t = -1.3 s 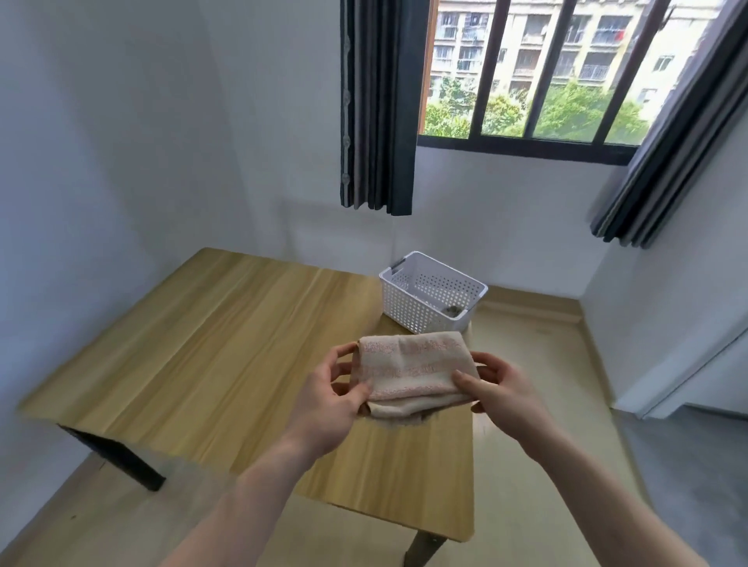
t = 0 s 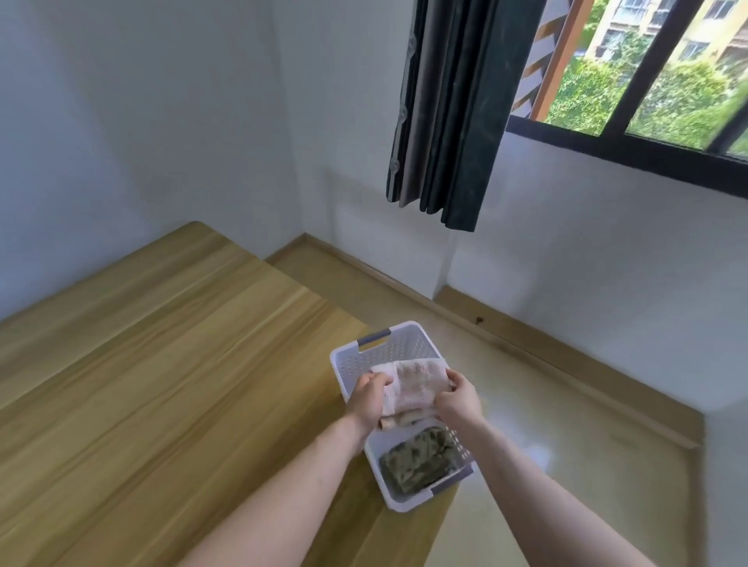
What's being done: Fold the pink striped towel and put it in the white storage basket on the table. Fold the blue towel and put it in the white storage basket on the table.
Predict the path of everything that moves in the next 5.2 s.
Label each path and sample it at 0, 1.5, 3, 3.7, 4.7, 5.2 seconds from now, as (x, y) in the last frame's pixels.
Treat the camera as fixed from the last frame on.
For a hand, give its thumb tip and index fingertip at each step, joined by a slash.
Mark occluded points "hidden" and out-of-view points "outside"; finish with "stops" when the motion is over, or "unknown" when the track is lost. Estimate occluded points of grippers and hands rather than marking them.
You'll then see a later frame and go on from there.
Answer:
pink striped towel: (411, 389) (313, 478) hidden hidden hidden hidden
left hand: (392, 377)/(390, 390) outside unknown
right hand: (444, 403)/(442, 373) (318, 560)/(311, 493) outside outside outside outside

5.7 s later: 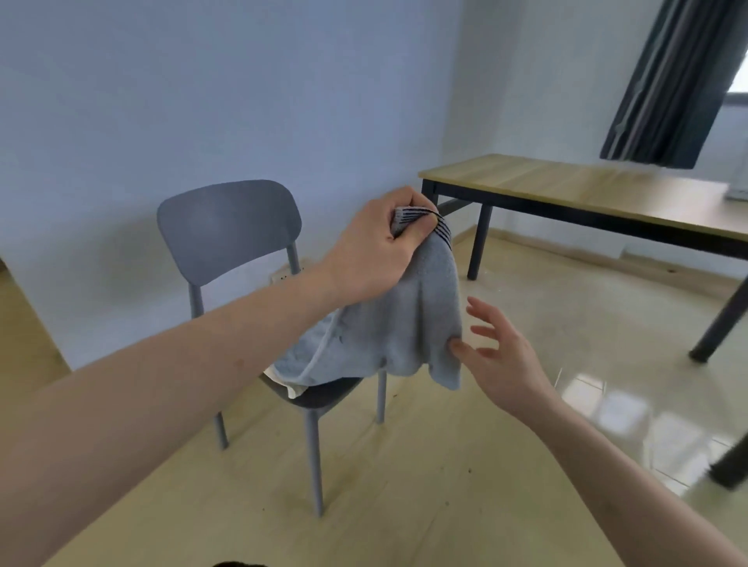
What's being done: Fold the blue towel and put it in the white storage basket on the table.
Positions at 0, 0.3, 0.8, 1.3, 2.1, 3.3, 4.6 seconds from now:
blue towel: (392, 318) (459, 383) (509, 344) (597, 476) (500, 439) (488, 554) outside
left hand: (427, 217)/(433, 223) (507, 311)/(513, 318) (651, 165)/(657, 183) (595, 168)/(598, 176) (460, 283)/(459, 293) (421, 536)/(411, 543) (412, 487)/(415, 489)
right hand: (454, 337)/(467, 296) (476, 414)/(471, 373) (605, 333)/(600, 322) (647, 341)/(664, 329) (625, 351)/(615, 357) outside (541, 511)/(535, 512)

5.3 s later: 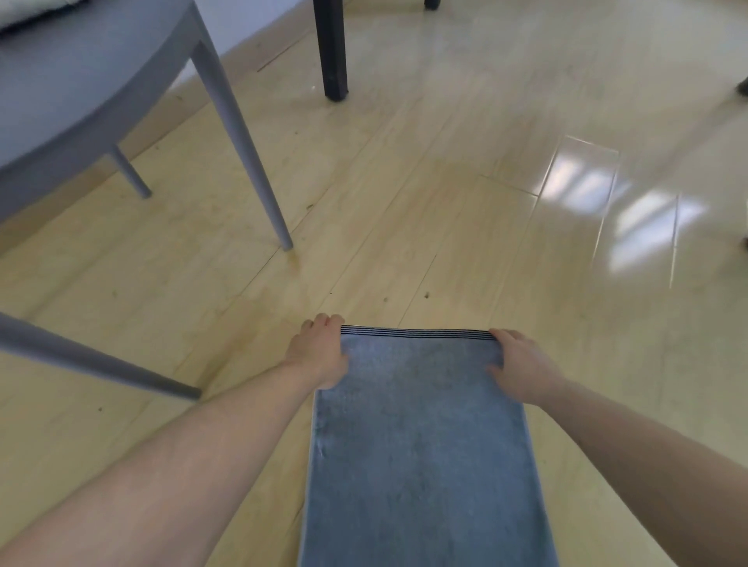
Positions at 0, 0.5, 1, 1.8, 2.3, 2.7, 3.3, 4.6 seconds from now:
blue towel: (421, 450) (422, 468) (425, 414) (423, 433) (422, 435) (438, 435) (388, 420) (389, 431)
left hand: (345, 349)/(338, 323) (349, 368)/(340, 361) (348, 307)/(350, 306) (322, 454)/(342, 454) (360, 494)/(387, 443) (358, 480)/(373, 427) (331, 467)/(352, 426) (354, 408)/(368, 389)
right hand: (491, 368)/(495, 334) (484, 381)/(491, 369) (530, 336)/(521, 330) (534, 495)/(516, 482) (509, 448)/(546, 434) (527, 423)/(531, 426) (382, 427)/(389, 412) (440, 408)/(429, 386)

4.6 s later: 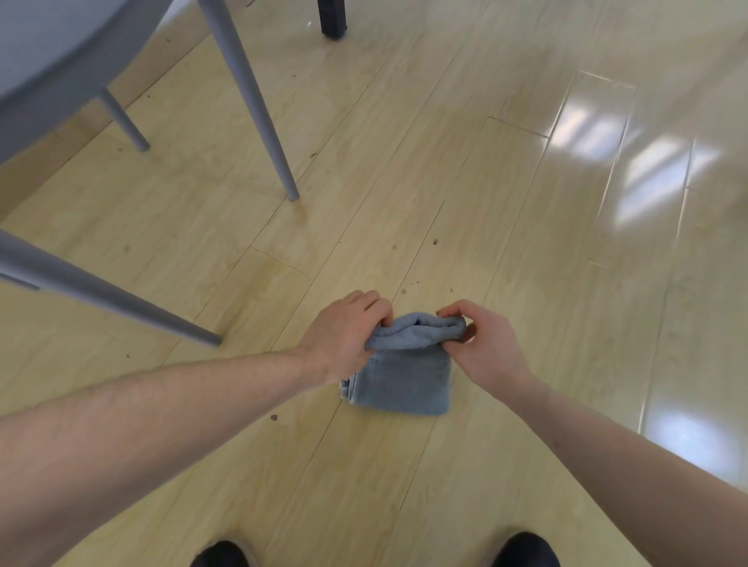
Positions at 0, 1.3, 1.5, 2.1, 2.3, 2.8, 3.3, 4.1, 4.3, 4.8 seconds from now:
blue towel: (403, 365) (397, 376) (413, 351) hidden hidden hidden hidden hidden hidden hidden
left hand: (369, 346)/(382, 327) (365, 377)/(349, 366) (364, 333)/(344, 325) unknown
right hand: (451, 343)/(440, 323) (430, 376)/(443, 355) (453, 347)/(473, 328) unknown

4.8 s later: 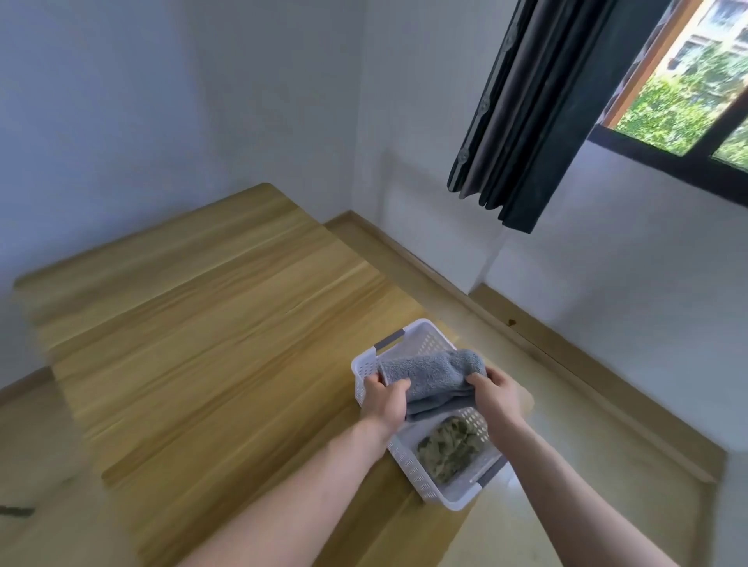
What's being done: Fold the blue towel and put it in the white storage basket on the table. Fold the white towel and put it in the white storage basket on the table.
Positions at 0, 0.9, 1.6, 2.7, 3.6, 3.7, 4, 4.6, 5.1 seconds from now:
blue towel: (432, 382) (417, 368) (408, 384) (408, 384) hidden hidden hidden hidden hidden
left hand: (412, 377)/(394, 376) (402, 364)/(379, 371) (387, 376)/(386, 376) outside outside outside outside outside outside
right hand: (473, 379)/(466, 373) (430, 381)/(428, 363) (439, 391)/(442, 362) outside outside outside outside outside outside

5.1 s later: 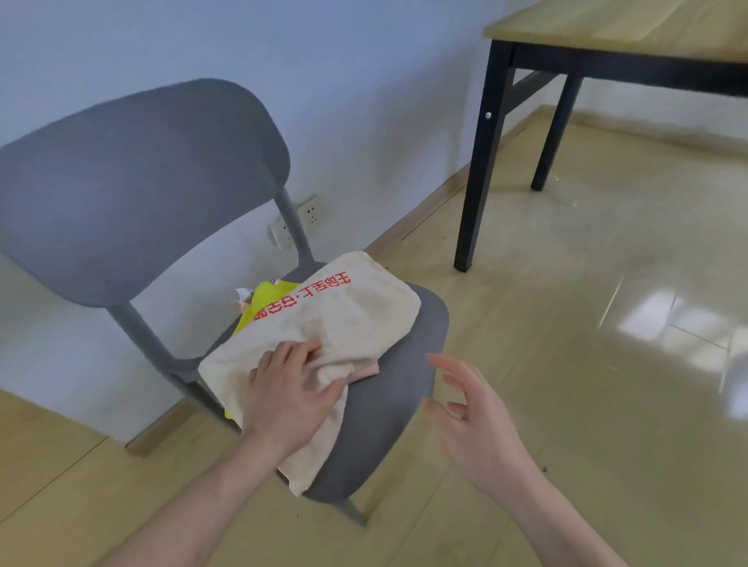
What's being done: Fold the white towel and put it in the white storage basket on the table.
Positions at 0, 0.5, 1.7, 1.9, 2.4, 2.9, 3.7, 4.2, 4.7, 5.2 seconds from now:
white towel with red lettering: (321, 337) (319, 329) (431, 476) outside outside outside outside outside outside outside
left hand: (344, 377)/(323, 348) (318, 368)/(321, 369) outside outside outside outside outside outside (446, 530)/outside outside
right hand: (428, 399)/(426, 359) (402, 419)/(398, 386) outside outside outside outside outside outside outside outside

